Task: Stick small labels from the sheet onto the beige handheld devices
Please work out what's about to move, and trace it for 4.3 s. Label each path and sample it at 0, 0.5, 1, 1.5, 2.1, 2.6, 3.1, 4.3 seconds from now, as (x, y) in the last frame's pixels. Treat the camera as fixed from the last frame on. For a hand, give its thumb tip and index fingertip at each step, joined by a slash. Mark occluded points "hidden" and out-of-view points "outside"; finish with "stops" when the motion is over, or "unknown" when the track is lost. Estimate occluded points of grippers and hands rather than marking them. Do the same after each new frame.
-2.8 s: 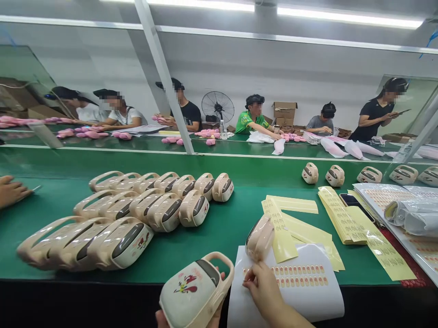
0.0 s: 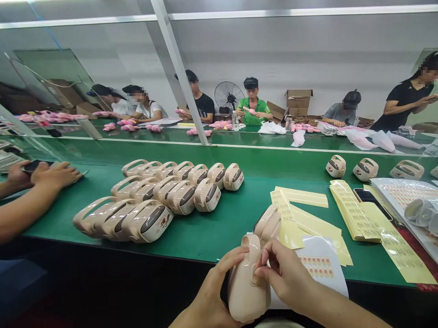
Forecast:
beige handheld device with handle: (248, 284) (251, 284) (255, 276) (257, 183) (298, 162) (303, 162) stops
beige handheld device with handle: (207, 195) (207, 195) (207, 195) (207, 195) (204, 198) (223, 222) hidden (223, 268)
left hand: (242, 320)/(243, 258) outside/(242, 256) (244, 326)/(244, 261) (202, 209)/(196, 197) (201, 197)/(200, 199) (209, 240)/(203, 206) unknown
right hand: (259, 273)/(261, 268) (258, 269)/(264, 274) (260, 260)/(255, 237) (275, 171)/(274, 176) (294, 158)/(298, 153) (227, 258)/(228, 201) (262, 268)/(258, 262) (241, 268)/(247, 270)

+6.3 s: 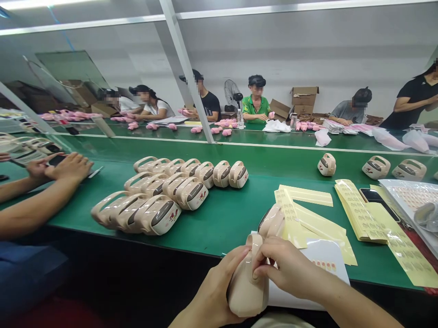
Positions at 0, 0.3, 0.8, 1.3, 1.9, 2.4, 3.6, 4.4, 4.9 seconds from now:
beige handheld device with handle: (248, 282) (248, 283) (247, 282) (247, 281) (234, 267) (222, 255) (308, 157) (313, 162) (313, 162)
beige handheld device with handle: (159, 215) (159, 215) (159, 215) (159, 215) (159, 215) (159, 215) hidden hidden (219, 258)
left hand: (249, 316)/(244, 251) (248, 315)/(244, 252) (247, 317)/(242, 251) (222, 301)/(231, 247) (220, 255)/(237, 250) (194, 256)/(215, 241) unknown
right hand: (260, 270)/(254, 278) (261, 268)/(254, 278) (257, 288)/(249, 247) (261, 241)/(255, 231) (255, 265)/(246, 270) (253, 259)/(243, 264) (291, 157)/(295, 149) (270, 267)/(267, 263) (275, 266)/(272, 274)

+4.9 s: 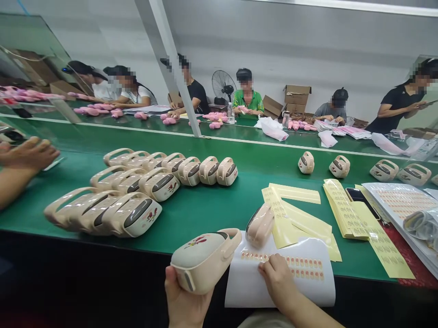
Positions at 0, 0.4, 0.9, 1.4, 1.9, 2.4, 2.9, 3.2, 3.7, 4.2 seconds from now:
beige handheld device with handle: (204, 261) (214, 269) (214, 273) (212, 275) (213, 276) (236, 285) (236, 283) (236, 281) (235, 278) (237, 267)
left hand: (165, 267)/(186, 242) (186, 271)/(201, 254) (186, 278)/(190, 268) (184, 280)/(192, 268) (175, 283)/(196, 262) (237, 311)/(238, 249) (235, 302)/(239, 251) (235, 300)/(238, 250) (236, 295)/(236, 249) (244, 298)/(233, 251)
right hand: (263, 266)/(260, 274) (240, 259)/(244, 267) (235, 257)/(240, 271) (236, 261)/(236, 266) (241, 256)/(248, 245) (241, 271)/(236, 250) (242, 268)/(240, 248) (244, 264)/(243, 255) (243, 270)/(236, 256) (243, 244)/(237, 220)

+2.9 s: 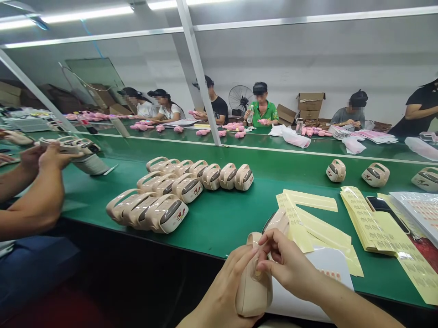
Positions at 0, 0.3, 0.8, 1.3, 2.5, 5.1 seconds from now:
beige handheld device with handle: (253, 282) (253, 280) (253, 276) (255, 262) (260, 195) (350, 180)
left hand: (252, 302)/(256, 251) (252, 300)/(256, 250) (253, 296)/(254, 249) (261, 298)/(251, 250) (258, 227)/(265, 179) unknown
right hand: (259, 268)/(257, 249) (261, 265)/(260, 256) (260, 270)/(254, 256) (260, 246)/(254, 223) (268, 183)/(264, 183) (313, 288)/(313, 303)

